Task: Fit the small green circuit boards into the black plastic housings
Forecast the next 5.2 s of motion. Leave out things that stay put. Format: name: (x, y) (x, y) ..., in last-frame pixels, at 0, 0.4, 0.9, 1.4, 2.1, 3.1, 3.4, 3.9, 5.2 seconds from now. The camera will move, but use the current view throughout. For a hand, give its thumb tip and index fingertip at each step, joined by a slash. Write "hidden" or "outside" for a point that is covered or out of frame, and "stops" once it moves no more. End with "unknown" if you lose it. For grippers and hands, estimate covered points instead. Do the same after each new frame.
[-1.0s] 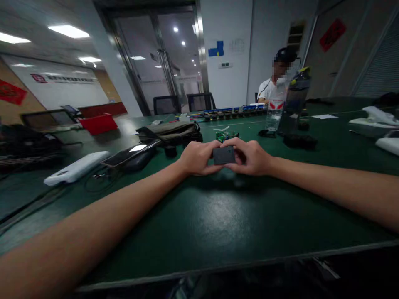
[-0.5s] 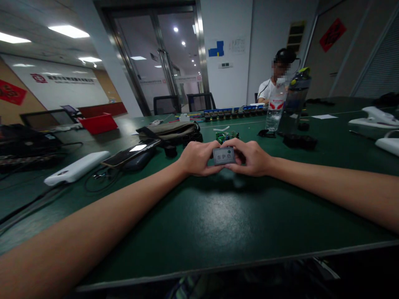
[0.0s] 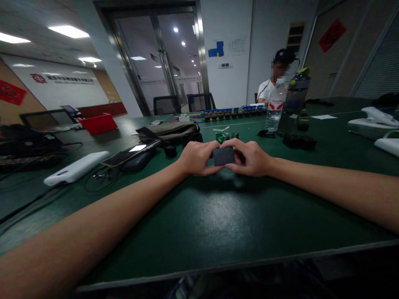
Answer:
black plastic housing: (224, 155) (224, 156) (224, 157) (224, 157) (224, 157) (224, 155) (224, 154) (224, 154) (222, 145)
left hand: (224, 165)/(217, 153) (224, 165)/(218, 153) (223, 165)/(219, 152) (223, 165)/(220, 152) (222, 165)/(220, 150) (221, 163)/(220, 147) (221, 162)/(220, 146) (220, 163)/(220, 146) (221, 154)/(218, 140)

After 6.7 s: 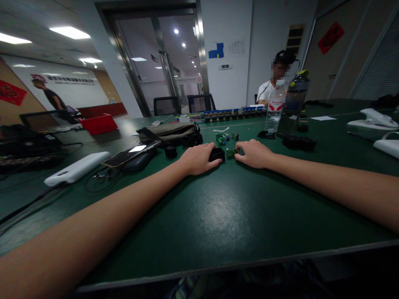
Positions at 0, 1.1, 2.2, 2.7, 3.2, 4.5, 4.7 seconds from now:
left hand: (222, 161)/(214, 152) (217, 158)/(217, 147) (217, 159)/(218, 149) (218, 160)/(222, 148) stops

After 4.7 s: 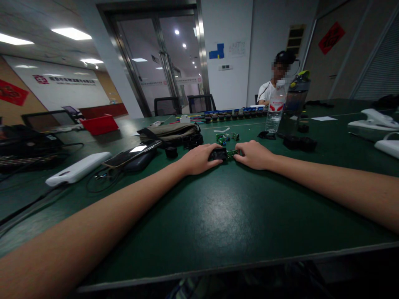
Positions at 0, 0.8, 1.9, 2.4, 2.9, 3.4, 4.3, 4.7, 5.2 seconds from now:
right hand: (235, 156)/(238, 157) (235, 156)/(236, 154) (236, 156)/(237, 152) (236, 158)/(231, 151) (235, 159)/(230, 153) (234, 155)/(230, 151) (229, 150)/(227, 150) (227, 155)/(224, 154) (226, 156)/(225, 156)

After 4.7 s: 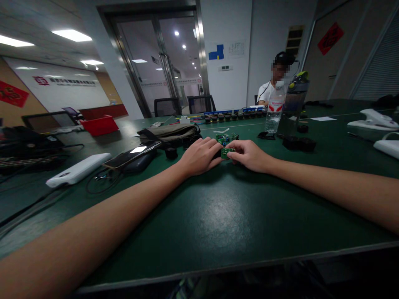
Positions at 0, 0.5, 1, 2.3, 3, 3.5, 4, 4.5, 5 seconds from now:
small green circuit board: (228, 153) (227, 155) (225, 153) (209, 137) (218, 144) (223, 150) (224, 153) stops
left hand: (225, 159)/(220, 152) (226, 162)/(221, 153) (224, 159)/(218, 151) (212, 141)/(207, 142) (221, 152)/(213, 148) (226, 157)/(219, 148) (227, 161)/(220, 151) stops
right hand: (226, 156)/(224, 155) (226, 157)/(224, 157) (227, 161)/(223, 152) (246, 152)/(243, 149) (238, 156)/(230, 159) (229, 157)/(223, 141) (227, 160)/(222, 151) stops

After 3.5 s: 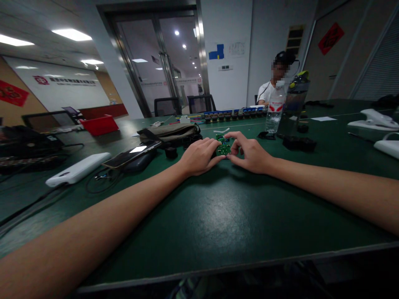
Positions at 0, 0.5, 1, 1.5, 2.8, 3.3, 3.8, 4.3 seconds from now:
right hand: (229, 157)/(223, 141) (227, 160)/(222, 151) stops

